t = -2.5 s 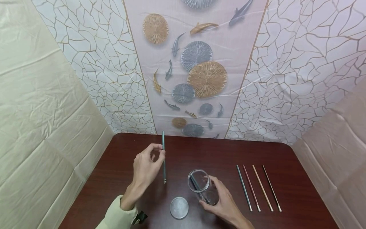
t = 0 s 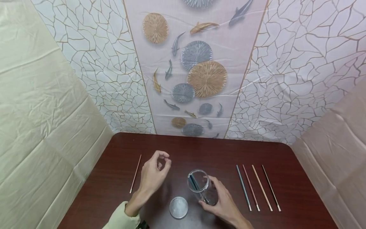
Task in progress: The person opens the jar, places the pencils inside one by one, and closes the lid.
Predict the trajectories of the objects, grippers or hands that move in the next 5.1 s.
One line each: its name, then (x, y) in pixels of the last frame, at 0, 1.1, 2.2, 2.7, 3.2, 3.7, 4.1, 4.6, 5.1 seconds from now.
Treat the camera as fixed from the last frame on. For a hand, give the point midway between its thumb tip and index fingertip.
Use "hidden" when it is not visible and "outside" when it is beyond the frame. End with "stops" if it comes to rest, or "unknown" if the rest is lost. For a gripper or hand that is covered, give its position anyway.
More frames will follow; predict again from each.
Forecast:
red pencil: (136, 174) (136, 174) (136, 174) (136, 173) (137, 168) (142, 161) (148, 156) (157, 153) (167, 156)
left hand: (173, 158) (149, 157) (142, 166) (141, 166) (143, 160) (148, 153) (153, 148) (160, 145) (169, 149)

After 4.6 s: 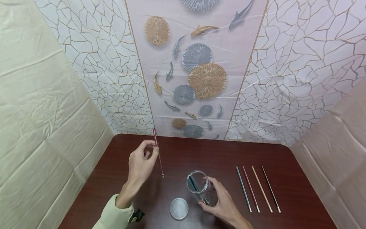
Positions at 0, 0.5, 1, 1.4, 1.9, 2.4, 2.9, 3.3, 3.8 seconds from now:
red pencil: (158, 153) (169, 156) (179, 163) (185, 174) (194, 188) stops
left hand: (161, 146) (170, 150) (180, 157) (184, 164) (183, 163) (181, 162) (180, 164) (185, 166) (191, 172)
right hand: (205, 189) (205, 190) (204, 190) (204, 190) (204, 189) (202, 190) (200, 191) (202, 192) (222, 177)

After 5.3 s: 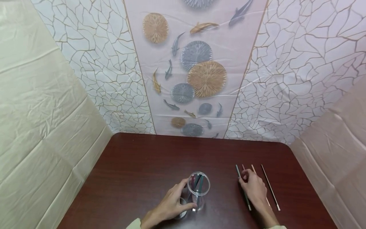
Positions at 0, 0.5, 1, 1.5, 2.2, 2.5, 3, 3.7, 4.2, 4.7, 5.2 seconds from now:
red pencil: (193, 186) (192, 183) (191, 182) (195, 184) (202, 189) (202, 189) (202, 189) (202, 189) hidden hidden hidden
teal pencil: (243, 187) (244, 188) (245, 185) (248, 172) (255, 161) (256, 163) (243, 170) (226, 177) (198, 185) hidden hidden
right hand: (243, 175) (243, 176) (246, 174) (252, 163) (263, 156) (265, 158) (252, 164) (235, 170) (231, 166) (236, 164) (248, 158)

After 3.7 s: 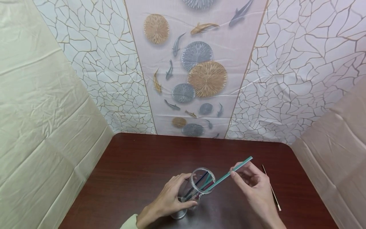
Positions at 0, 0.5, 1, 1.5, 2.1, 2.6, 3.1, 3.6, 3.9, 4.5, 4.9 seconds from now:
teal pencil: (226, 176) (199, 184) hidden hidden hidden hidden hidden hidden hidden hidden hidden
red pencil: (253, 188) (253, 188) (253, 188) (253, 188) (253, 188) (253, 188) (253, 188) (253, 185) (253, 185) (252, 181) (250, 171)
right hand: (235, 169) (232, 165) (236, 163) (248, 158) (255, 165) (252, 173) (251, 175) (250, 176) (250, 177) (251, 175) (254, 162)

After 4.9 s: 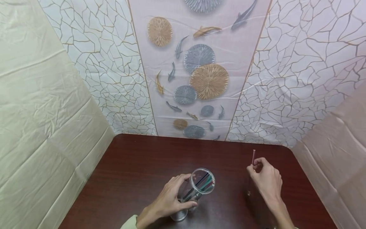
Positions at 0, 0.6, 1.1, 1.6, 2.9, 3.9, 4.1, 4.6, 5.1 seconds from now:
red pencil: (251, 173) (252, 164) (257, 160) (259, 163) hidden hidden hidden hidden hidden
right hand: (255, 165) (258, 158) (266, 156) (268, 159) (230, 169) (252, 160) (256, 160) (260, 162) (263, 166)

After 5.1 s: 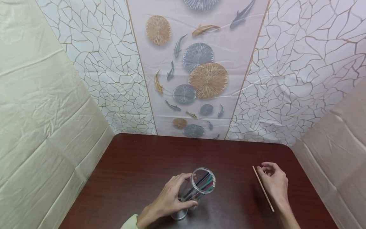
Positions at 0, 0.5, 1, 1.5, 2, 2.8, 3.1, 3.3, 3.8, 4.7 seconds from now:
yellow pencil: (263, 189) (263, 189) (263, 188) (262, 188) (261, 185) (260, 173) (259, 167) (259, 165) (263, 162) (247, 169)
right hand: (262, 165) (263, 172) (262, 176) (262, 179) (261, 178) (262, 166) (263, 161) (263, 160) (268, 159) (252, 166)

